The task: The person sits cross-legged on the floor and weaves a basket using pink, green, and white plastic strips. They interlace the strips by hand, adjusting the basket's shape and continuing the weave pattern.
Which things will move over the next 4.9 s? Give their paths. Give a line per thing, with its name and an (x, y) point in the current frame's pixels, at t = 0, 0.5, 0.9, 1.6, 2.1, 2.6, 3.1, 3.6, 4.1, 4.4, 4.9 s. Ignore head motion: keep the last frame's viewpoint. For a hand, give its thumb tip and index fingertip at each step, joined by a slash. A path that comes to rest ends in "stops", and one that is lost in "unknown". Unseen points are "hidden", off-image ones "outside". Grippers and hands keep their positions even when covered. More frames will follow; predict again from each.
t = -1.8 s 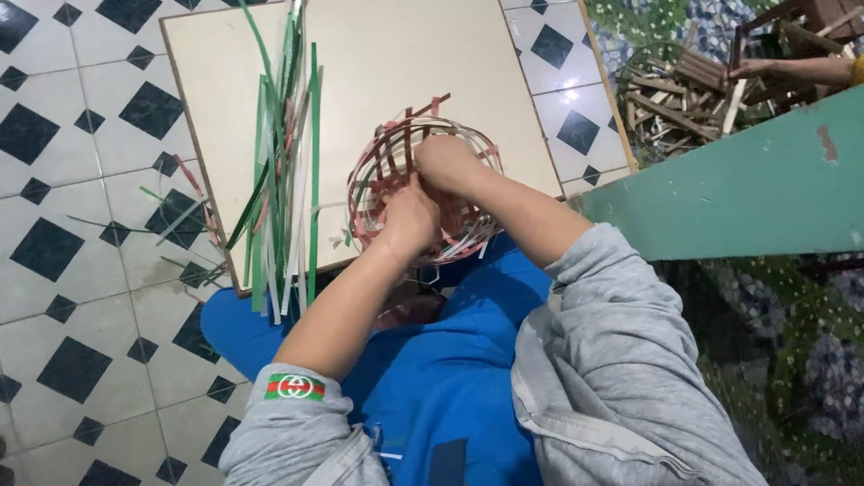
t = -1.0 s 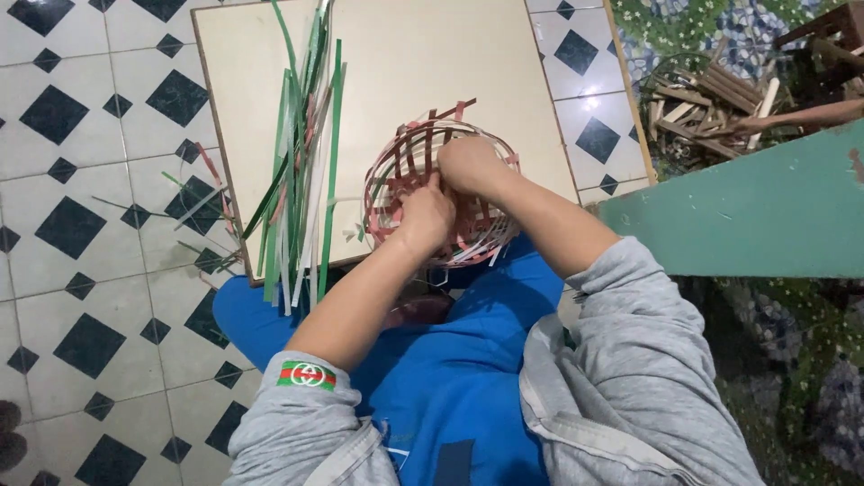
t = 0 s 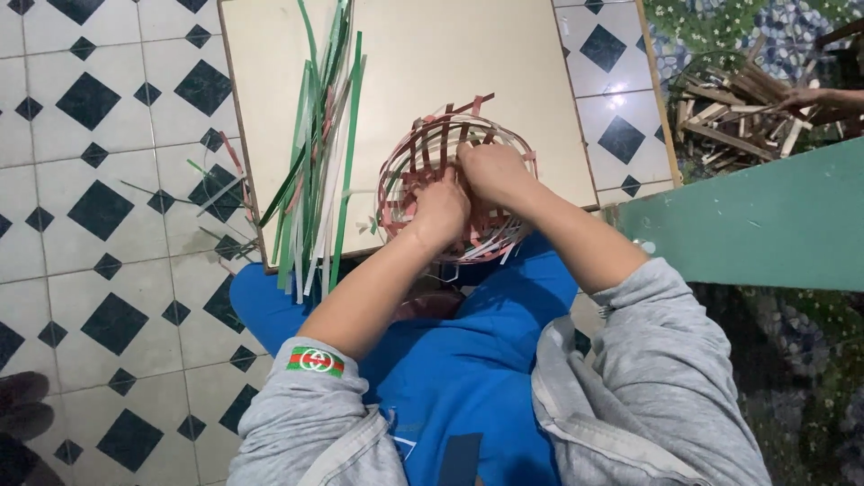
left hand: (457, 201)/(454, 190) (460, 200)/(453, 192) (458, 196)/(462, 183) (457, 220)/(469, 176) (451, 213)/(469, 172) (457, 203)/(472, 173) (463, 213)/(473, 170) (456, 196)/(475, 167) (457, 206)/(469, 195) (460, 202)/(469, 188) (451, 202)/(460, 192)
right hand: (474, 168)/(473, 163) (475, 170)/(472, 165) (478, 164)/(479, 164) (516, 123)/(511, 125) (488, 187)/(494, 173) (487, 189)/(496, 183) (501, 153)/(498, 161) (497, 154)/(503, 166) (491, 152)/(493, 158) (487, 158)/(492, 161) (487, 155)/(485, 157)

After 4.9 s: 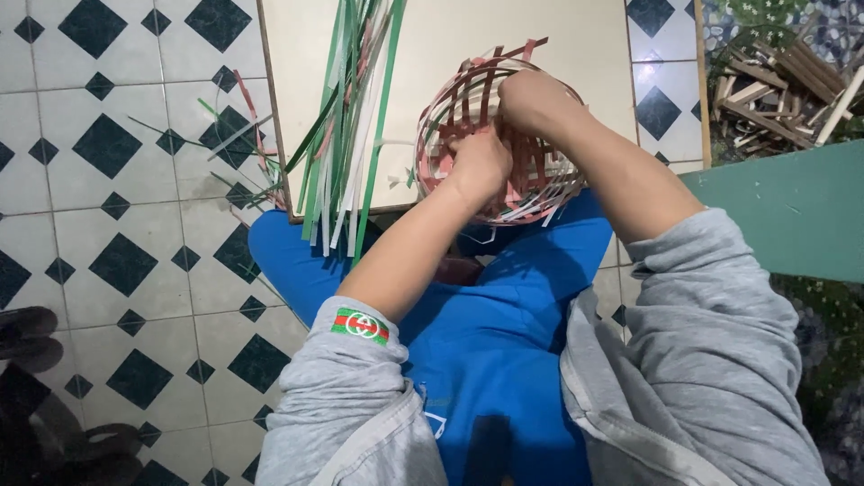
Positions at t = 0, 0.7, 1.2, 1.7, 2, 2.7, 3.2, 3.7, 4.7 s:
left hand: (482, 162)/(492, 153) (482, 182)/(518, 136) (512, 123)/(509, 132) (510, 131)/(507, 132) (506, 128)/(510, 129) (514, 124)/(515, 126) (519, 159)/(518, 155) (518, 154)/(519, 151) (508, 148)/(516, 134)
right hand: (527, 113)/(525, 115) (561, 91)/(555, 96) (546, 128)/(548, 121) (535, 138)/(538, 130) (530, 137)/(540, 131) (529, 126)/(540, 129) (546, 127)/(550, 121) (551, 136)/(557, 138) (541, 140)/(554, 148)

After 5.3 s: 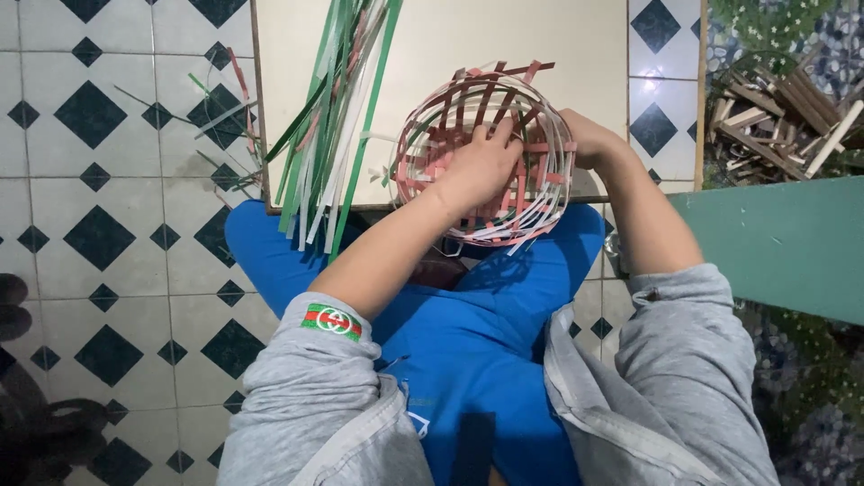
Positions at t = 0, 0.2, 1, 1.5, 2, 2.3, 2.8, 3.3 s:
left hand: (503, 164)/(508, 153) (506, 162)/(513, 150) (507, 166)/(510, 167) (505, 164)/(508, 160) (502, 181)/(522, 166) (524, 179)/(529, 156) (519, 176)/(528, 159) (521, 183)/(532, 139)
right hand: (518, 149)/(525, 157) (530, 148)/(529, 150) (539, 149)/(539, 143) (529, 148)/(533, 144) (528, 147)/(531, 122) (523, 138)/(528, 133) (533, 132)/(542, 122) (547, 122)/(555, 117)

